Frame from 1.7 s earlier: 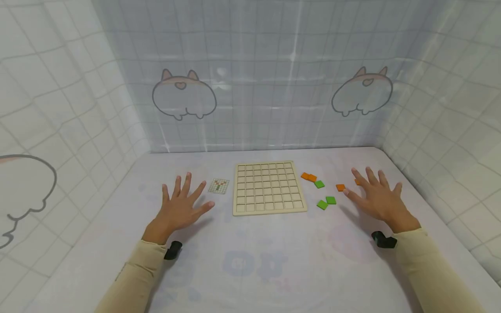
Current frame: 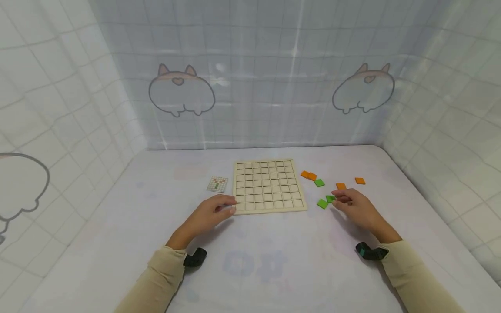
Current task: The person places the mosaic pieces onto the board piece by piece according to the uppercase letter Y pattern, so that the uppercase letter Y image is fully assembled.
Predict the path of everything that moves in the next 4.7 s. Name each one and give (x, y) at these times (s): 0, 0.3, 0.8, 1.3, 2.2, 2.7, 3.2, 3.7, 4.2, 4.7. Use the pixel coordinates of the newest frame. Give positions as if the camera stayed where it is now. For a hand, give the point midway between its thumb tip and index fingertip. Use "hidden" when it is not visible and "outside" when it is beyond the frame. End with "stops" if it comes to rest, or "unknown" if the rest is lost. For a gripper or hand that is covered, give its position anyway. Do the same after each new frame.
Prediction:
green square mosaic tile: (330, 199) (330, 199) (332, 199) (333, 197) (314, 187) (299, 190) (289, 191) (282, 192) (277, 192) (272, 194)
right hand: (328, 199) (326, 199) (327, 201) (325, 197) (309, 186) (295, 188) (285, 190) (278, 192) (272, 192) (265, 194)

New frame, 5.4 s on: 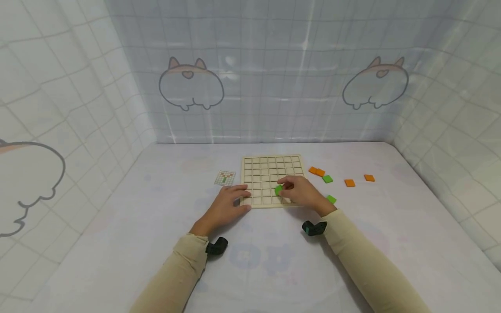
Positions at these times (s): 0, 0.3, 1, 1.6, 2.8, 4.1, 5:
right hand: (271, 189) (272, 189) (271, 190) (271, 191) (272, 192) (326, 188) (325, 200)

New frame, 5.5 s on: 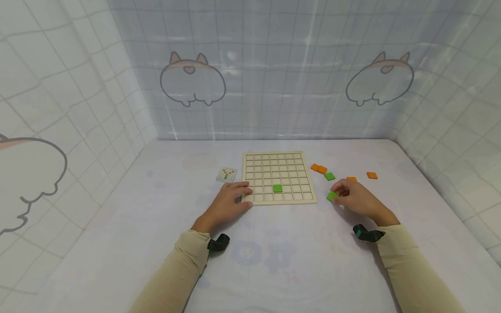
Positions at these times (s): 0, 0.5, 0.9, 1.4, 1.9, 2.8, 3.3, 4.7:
green square mosaic tile: (332, 196) (332, 193) (332, 191) (332, 188) (329, 187) (310, 181) (292, 178) (282, 178)
right hand: (327, 197) (325, 193) (326, 192) (327, 190) (323, 188) (303, 182) (286, 179) (276, 179)

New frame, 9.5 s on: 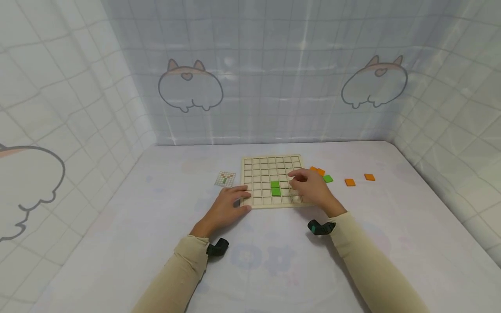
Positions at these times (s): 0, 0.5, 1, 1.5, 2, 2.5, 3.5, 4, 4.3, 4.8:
green square mosaic tile: (328, 178) (328, 178) (328, 178) (326, 178) (323, 181) (323, 181) (322, 184) (323, 182) (319, 177) (309, 177)
right hand: (282, 179) (306, 173) (322, 173) (323, 179) (322, 182) (322, 183) (317, 181) (319, 179) (314, 177) (303, 176)

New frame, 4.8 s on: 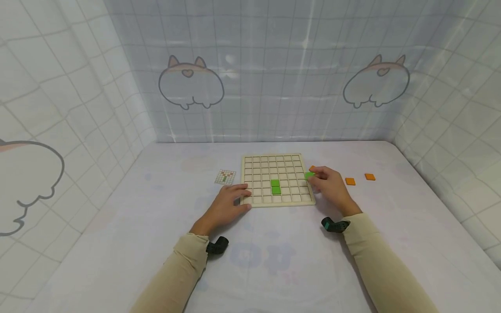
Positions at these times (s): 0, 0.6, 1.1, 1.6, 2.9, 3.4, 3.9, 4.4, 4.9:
green square mosaic tile: (309, 176) (301, 177) (294, 176) (283, 173) (279, 174) (279, 174) (278, 175) stops
right hand: (304, 175) (295, 178) (288, 178) (277, 173) (273, 173) stops

